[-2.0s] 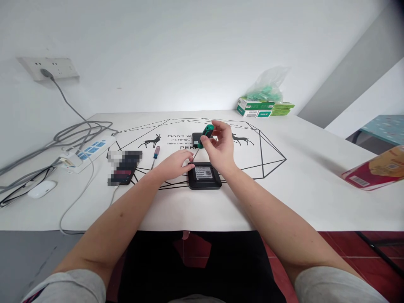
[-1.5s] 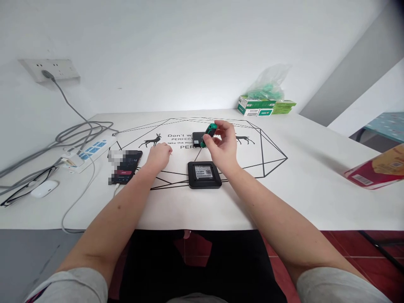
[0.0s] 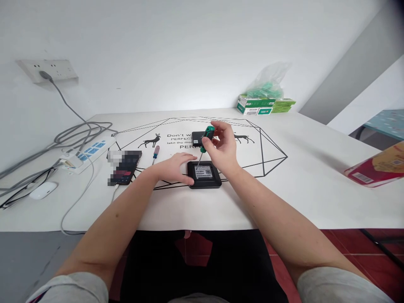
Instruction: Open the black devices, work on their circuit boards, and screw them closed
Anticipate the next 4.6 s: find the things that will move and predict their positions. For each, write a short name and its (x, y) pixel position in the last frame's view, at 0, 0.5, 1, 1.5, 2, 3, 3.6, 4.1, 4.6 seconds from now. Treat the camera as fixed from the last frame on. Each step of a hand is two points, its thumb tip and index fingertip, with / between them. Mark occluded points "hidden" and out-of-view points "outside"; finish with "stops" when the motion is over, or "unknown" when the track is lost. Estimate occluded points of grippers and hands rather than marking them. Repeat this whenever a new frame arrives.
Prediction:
green and black screwdriver: (205, 141) (197, 147) (196, 148) (194, 151) stops
left hand: (191, 180)/(197, 160) (197, 188)/(203, 160) (196, 185)/(202, 162) stops
right hand: (203, 139)/(209, 125) (195, 149)/(196, 135) (193, 150)/(195, 137) (190, 150)/(191, 140) (199, 142)/(190, 143) (198, 143)/(197, 140) (203, 141)/(192, 139) (189, 153)/(196, 138) (197, 147)/(192, 139)

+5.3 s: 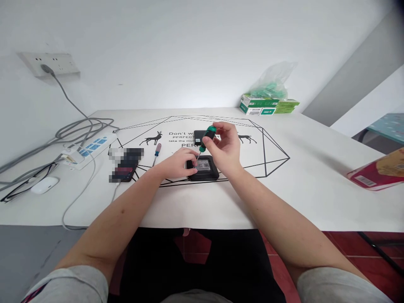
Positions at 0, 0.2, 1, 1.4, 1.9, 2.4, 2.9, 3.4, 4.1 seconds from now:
green and black screwdriver: (206, 141) (210, 137) (228, 134) (235, 156) (234, 153) stops
small pink and blue screwdriver: (157, 152) (157, 152) (159, 144) (159, 140) (174, 140) (176, 140) (176, 139) (172, 137) (164, 144)
black device cover with label and metal plate: (203, 167) (203, 167) (203, 167) (203, 167) (201, 167) (201, 167) (198, 166) (194, 164) (195, 164)
black device housing: (203, 172) (203, 172) (203, 172) (203, 172) (201, 171) (201, 171) (198, 170) (194, 168) (195, 168)
left hand: (196, 172)/(195, 169) (193, 161)/(190, 164) (163, 146)/(164, 144) (163, 141)/(162, 146) (177, 135)/(173, 137) (178, 135)/(175, 136) (178, 137)/(176, 133) (178, 141)/(167, 124) (170, 142)/(156, 136)
right hand: (204, 139)/(211, 127) (209, 134)/(219, 124) (227, 129)/(232, 120) (231, 151)/(230, 144) (209, 183)/(196, 158) (205, 182)/(194, 157) (203, 180)/(193, 155) (197, 178)/(189, 154) (194, 180)/(188, 154)

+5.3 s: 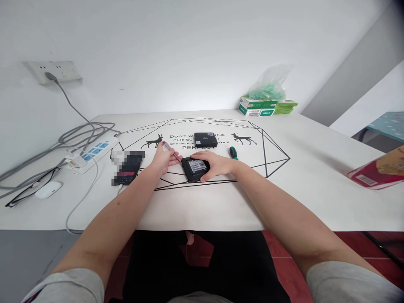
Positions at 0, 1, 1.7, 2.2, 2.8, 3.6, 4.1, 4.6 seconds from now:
small pink and blue screwdriver: (170, 151) (172, 151) (167, 153) (162, 155) stops
black device cover with label and metal plate: (196, 167) (197, 167) (194, 165) (200, 159) (199, 175) (201, 185) stops
black device housing: (196, 172) (196, 172) (192, 170) (200, 171) (192, 161) (196, 163) (197, 168) (196, 167)
green circuit board: hidden hidden hidden (196, 170) (196, 170) (194, 161) (197, 165) (197, 162)
left hand: (175, 149)/(166, 142) (177, 151)/(168, 143) (181, 165)/(182, 147) (192, 179)/(189, 147) (188, 173)/(188, 157) (189, 169)/(187, 154) (189, 169)/(186, 160) (184, 157)/(189, 155)
right hand: (200, 183)/(188, 157) (200, 183)/(189, 157) (192, 178)/(184, 158) (194, 168)/(189, 147) (210, 176)/(206, 163) (199, 173)/(197, 166) (189, 163)/(186, 163) (190, 156)/(190, 156)

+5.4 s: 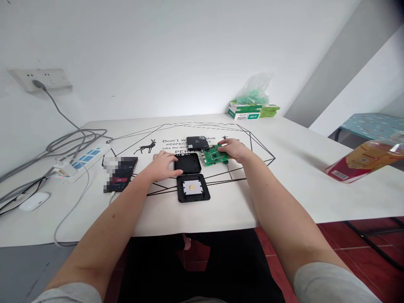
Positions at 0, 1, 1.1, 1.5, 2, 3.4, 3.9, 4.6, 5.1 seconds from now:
green and black screwdriver: hidden hidden hidden (233, 159) (198, 151) (176, 142) (174, 137) (191, 147) (192, 160)
left hand: (182, 171)/(178, 163) (181, 168)/(176, 153) (181, 168)/(176, 153) (181, 164)/(180, 151) (186, 198)/(184, 181) (185, 194)/(183, 183) (187, 194)/(184, 183) (185, 192)/(182, 183) (186, 188)/(182, 182)
right hand: (217, 149)/(216, 145) (213, 153)/(216, 152) (213, 153)/(215, 152) (225, 152)/(231, 148) (192, 142)/(194, 132) (181, 157)/(181, 145) (189, 152)/(182, 151) (186, 148)/(177, 146) (179, 153)/(185, 146)

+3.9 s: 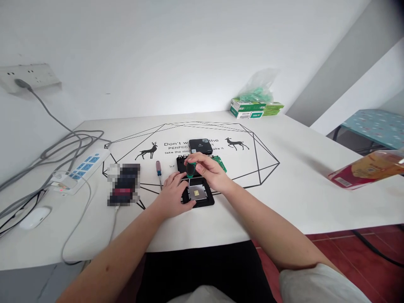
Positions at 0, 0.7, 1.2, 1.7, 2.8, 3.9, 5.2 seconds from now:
green and black screwdriver: (191, 171) (191, 171) (193, 171) (186, 165) (193, 166) (196, 160) (193, 174)
left hand: (192, 201)/(189, 190) (190, 200)/(187, 190) (191, 196)/(187, 189) (179, 189)/(187, 186) (183, 184)/(187, 187) (183, 178)/(184, 180) (185, 197)/(190, 187)
right hand: (196, 165)/(189, 162) (195, 162)/(184, 157) (186, 167)/(192, 157) (188, 154)/(181, 155) (190, 163)/(195, 152) (192, 161)/(198, 147) (187, 175)/(188, 161)

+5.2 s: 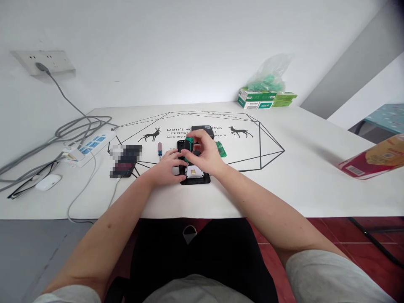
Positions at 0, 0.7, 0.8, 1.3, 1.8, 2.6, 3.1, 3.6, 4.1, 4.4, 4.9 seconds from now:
right hand: (183, 151)/(185, 137) (184, 150)/(186, 137) (183, 151)/(185, 138) (184, 151)/(186, 138) (181, 154)/(189, 142) (192, 141)/(181, 142) (188, 146)/(187, 138) (190, 142)/(187, 140) stops

